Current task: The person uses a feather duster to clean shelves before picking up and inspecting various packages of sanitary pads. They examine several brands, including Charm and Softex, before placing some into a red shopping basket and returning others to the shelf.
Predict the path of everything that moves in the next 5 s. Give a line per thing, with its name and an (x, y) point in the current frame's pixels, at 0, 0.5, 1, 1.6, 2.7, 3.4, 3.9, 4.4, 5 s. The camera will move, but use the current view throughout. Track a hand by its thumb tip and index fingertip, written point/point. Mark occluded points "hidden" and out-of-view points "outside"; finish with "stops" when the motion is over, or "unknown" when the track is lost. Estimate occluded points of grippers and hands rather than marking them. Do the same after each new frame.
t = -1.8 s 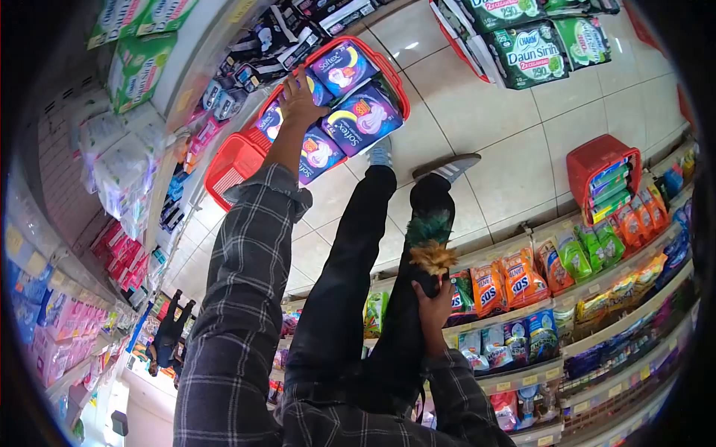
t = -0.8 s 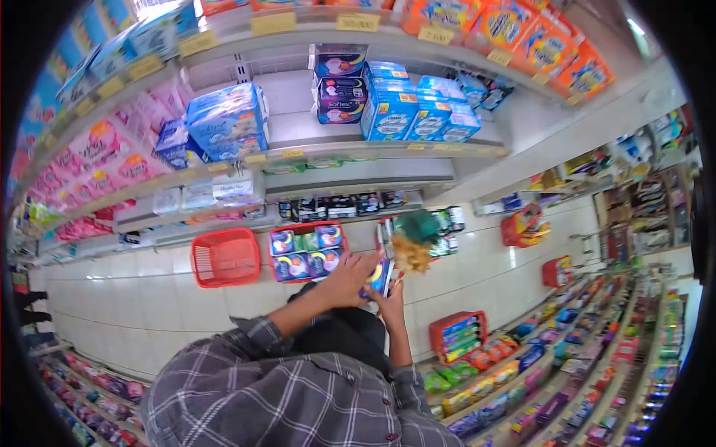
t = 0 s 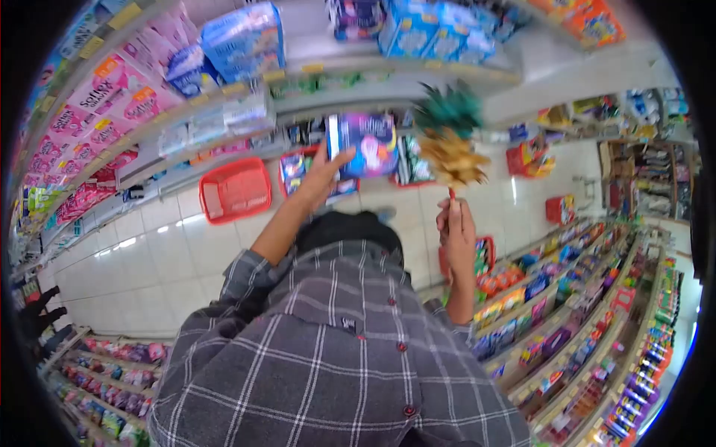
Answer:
green and tan feather duster: (451, 151) (438, 153) (404, 139) (440, 126) (422, 142) (451, 104) (344, 170) (360, 162) (456, 120)
purple Softex sanitary pad pack: (362, 145) (331, 132) (312, 141) (349, 148) (336, 143) (385, 150) (345, 129) (351, 125) (378, 162)
left hand: (352, 151)/(343, 137) (315, 137)/(310, 126) (292, 148)/(292, 139) (317, 152)/(328, 145) (318, 141)/(332, 137) (350, 138)/(348, 123) (298, 144)/(329, 134) (289, 143)/(329, 129) (352, 180)/(345, 141)
right hand: (455, 203)/(441, 206) (445, 201)/(430, 204) (424, 192)/(411, 198) (432, 171)/(415, 174) (440, 196)/(433, 217) (410, 153)/(414, 172) (390, 216)/(397, 219) (404, 206)/(405, 212) (423, 168)/(415, 159)

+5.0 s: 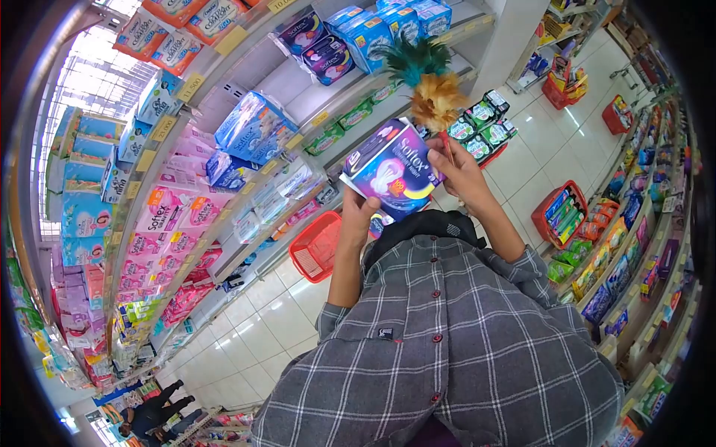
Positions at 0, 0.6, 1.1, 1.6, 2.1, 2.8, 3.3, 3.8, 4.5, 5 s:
green and tan feather duster: (433, 96) (430, 116) (395, 158) (445, 99) (410, 85) (418, 84) (419, 96) (418, 108) (363, 99) (473, 72)
purple Softex sanitary pad pack: (394, 170) (362, 160) (355, 172) (351, 163) (370, 146) (369, 144) (364, 159) (367, 148) (378, 180) (344, 130)
left hand: (376, 196)/(365, 167) (383, 184)/(341, 162) (332, 172)/(364, 159) (337, 173)/(354, 164) (363, 167)/(343, 160) (370, 166)/(338, 156) (357, 174)/(324, 163) (382, 210)/(373, 180) (376, 215)/(338, 155) (347, 150)/(311, 122)
right hand: (429, 154)/(424, 150) (472, 155)/(471, 155) (443, 180)/(440, 173) (459, 148)/(448, 159) (394, 135)/(409, 132) (399, 132)/(408, 128) (397, 149)/(408, 142) (408, 130)/(391, 134) (399, 200)/(382, 128) (437, 144)/(457, 110)

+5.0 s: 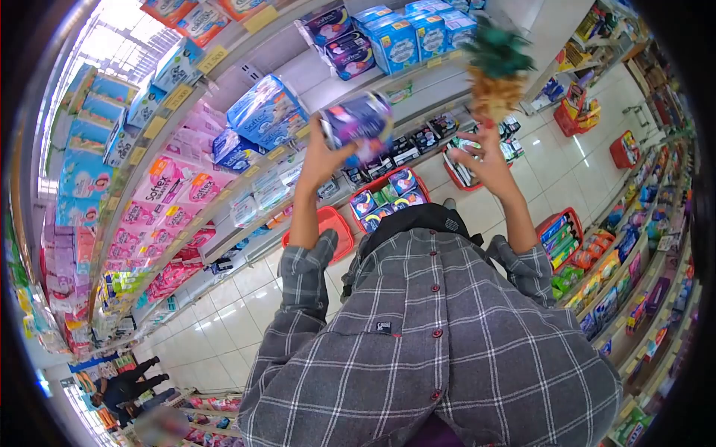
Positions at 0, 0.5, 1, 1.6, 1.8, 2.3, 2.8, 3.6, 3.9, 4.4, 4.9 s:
green and tan feather duster: (496, 87) (558, 186) (556, 202) (528, 220) (498, 227) (451, 260) (444, 270) (453, 249) (471, 177) (551, 95) (530, 80)
purple Softex sanitary pad pack: (358, 126) (345, 61) (354, 55) stops
purple Softex sanitary pad pack: (403, 181) (403, 181) (403, 181) (403, 181) (403, 181) (403, 181) (409, 183) (406, 192) (426, 189) (467, 142) (419, 143)
left hand: (360, 145)/(327, 113) (348, 79)/(321, 61) (341, 70)/(337, 73) (332, 79)/(339, 80) (359, 116)/(357, 132) (383, 237)/(379, 229) (418, 187)/(407, 166) (416, 193)/(392, 181) (424, 187)/(403, 178) (441, 165)/(421, 114) (392, 154)/(378, 121)
right hand: (451, 152)/(474, 122) (518, 200)/(525, 205) (520, 213)/(525, 220) (499, 233)/(503, 242) (479, 246)/(482, 258) (437, 278)/(456, 278) (435, 283)/(451, 284) (441, 267)/(457, 268) (439, 222)/(450, 196) (495, 141)/(507, 135) (513, 134)/(507, 148)

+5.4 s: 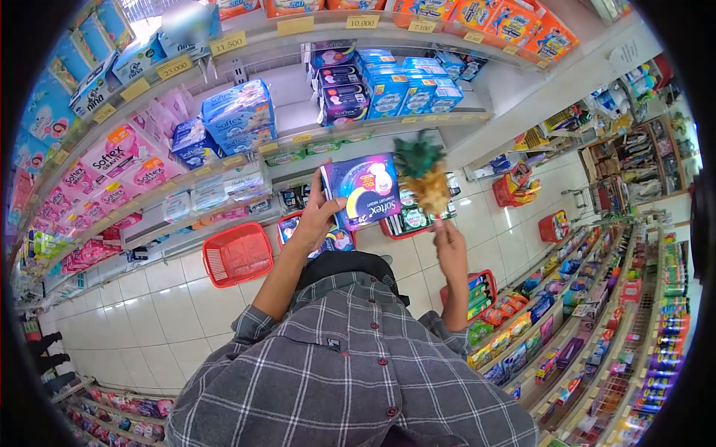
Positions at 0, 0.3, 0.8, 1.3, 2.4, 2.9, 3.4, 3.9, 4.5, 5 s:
green and tan feather duster: (428, 186) (373, 213) (435, 171) (395, 215) (444, 177) (408, 201) (441, 181) (427, 166) (436, 199) (420, 196)
purple Softex sanitary pad pack: (364, 191) (366, 183) (381, 210) (334, 195) (372, 214) (353, 205) (348, 211) (369, 224) (355, 207) (361, 192)
left hand: (345, 199)/(329, 160) (342, 197)/(328, 164) (368, 223)/(353, 173) (319, 192)/(335, 185) (358, 206)/(354, 183) (320, 198)/(344, 187) (315, 202)/(349, 193) (327, 197)/(356, 193) (320, 188)/(348, 185) (337, 184)/(365, 191)
right hand: (438, 226)/(434, 232) (409, 243)/(406, 248) (414, 217)/(407, 213) (416, 254)/(412, 259) (411, 214)/(399, 216) (423, 236)/(418, 251) (432, 217)/(415, 224) (410, 221)/(410, 214) (445, 244)/(445, 254) (430, 243)/(428, 253)

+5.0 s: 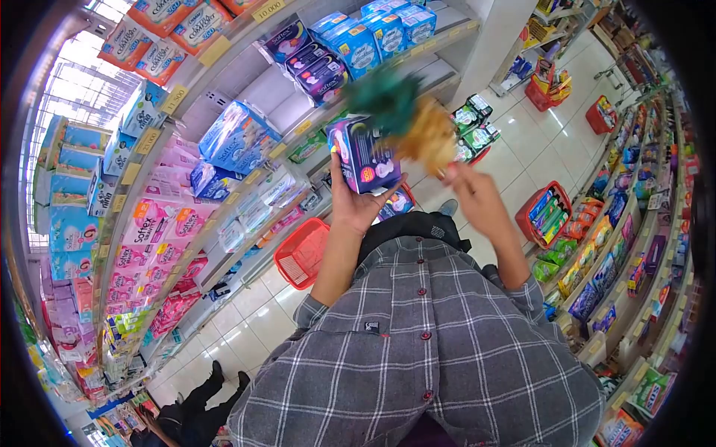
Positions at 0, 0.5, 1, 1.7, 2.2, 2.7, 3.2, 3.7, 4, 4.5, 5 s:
green and tan feather duster: (416, 131) (400, 164) (388, 164) (494, 100) (445, 112) (452, 113) (451, 126) (445, 131) (449, 115) (452, 105) (440, 110)
purple Softex sanitary pad pack: (365, 153) (356, 141) (364, 144) (362, 158) (385, 159) (386, 151) (408, 162) (392, 158) (373, 157) (383, 157) (381, 146)
left hand: (334, 157)/(369, 150) (330, 157)/(373, 146) (375, 179)/(333, 151) (370, 172)/(335, 153) (343, 161)/(364, 155) (385, 180)/(356, 155) (399, 206)/(339, 139) (393, 185)/(341, 141) (378, 185)/(345, 150) (353, 185)/(334, 152) (385, 180)/(357, 162)
right hand: (446, 176)/(453, 188) (443, 187)/(455, 196) (449, 186)/(446, 179) (492, 147)/(481, 159) (423, 159)/(422, 150) (428, 159)/(432, 151) (448, 149)/(426, 151) (440, 151)/(417, 157) (432, 144)/(421, 152) (424, 162)/(438, 151) (387, 175)/(410, 151)

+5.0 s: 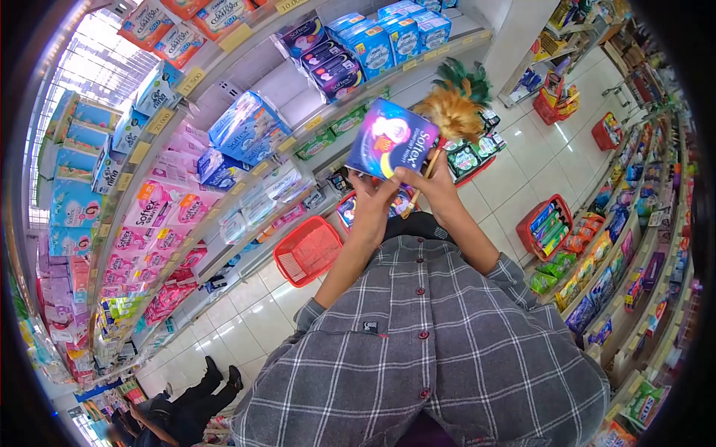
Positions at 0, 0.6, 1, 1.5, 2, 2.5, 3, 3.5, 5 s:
green and tan feather duster: (452, 112) (427, 84) (509, 133) (529, 183) (524, 175) (520, 190) (512, 208) (487, 226) (439, 267)
purple Softex sanitary pad pack: (393, 142) (394, 168) (306, 55) (310, 44) (313, 41) (314, 41) (314, 42) (314, 40) hidden
purple Softex sanitary pad pack: (348, 209) (348, 209) (348, 209) (348, 209) (348, 209) (348, 209) (348, 209) (348, 209) (359, 199)
left hand: (395, 176)/(367, 157) (385, 191)/(373, 150) (316, 74)/(291, 63) (320, 57)/(293, 54) (318, 51)/(288, 54) (307, 55)/(287, 59) (296, 68)/(320, 58) (363, 135)/(362, 147) (367, 208)/(348, 192)
right hand: (398, 171)/(420, 150) (405, 182)/(423, 129) (480, 165)/(486, 167) (509, 199)/(505, 205) (508, 193)/(502, 196) (504, 206)/(498, 210) (497, 224)/(492, 230) (480, 248)/(474, 253) (441, 280)/(448, 280)

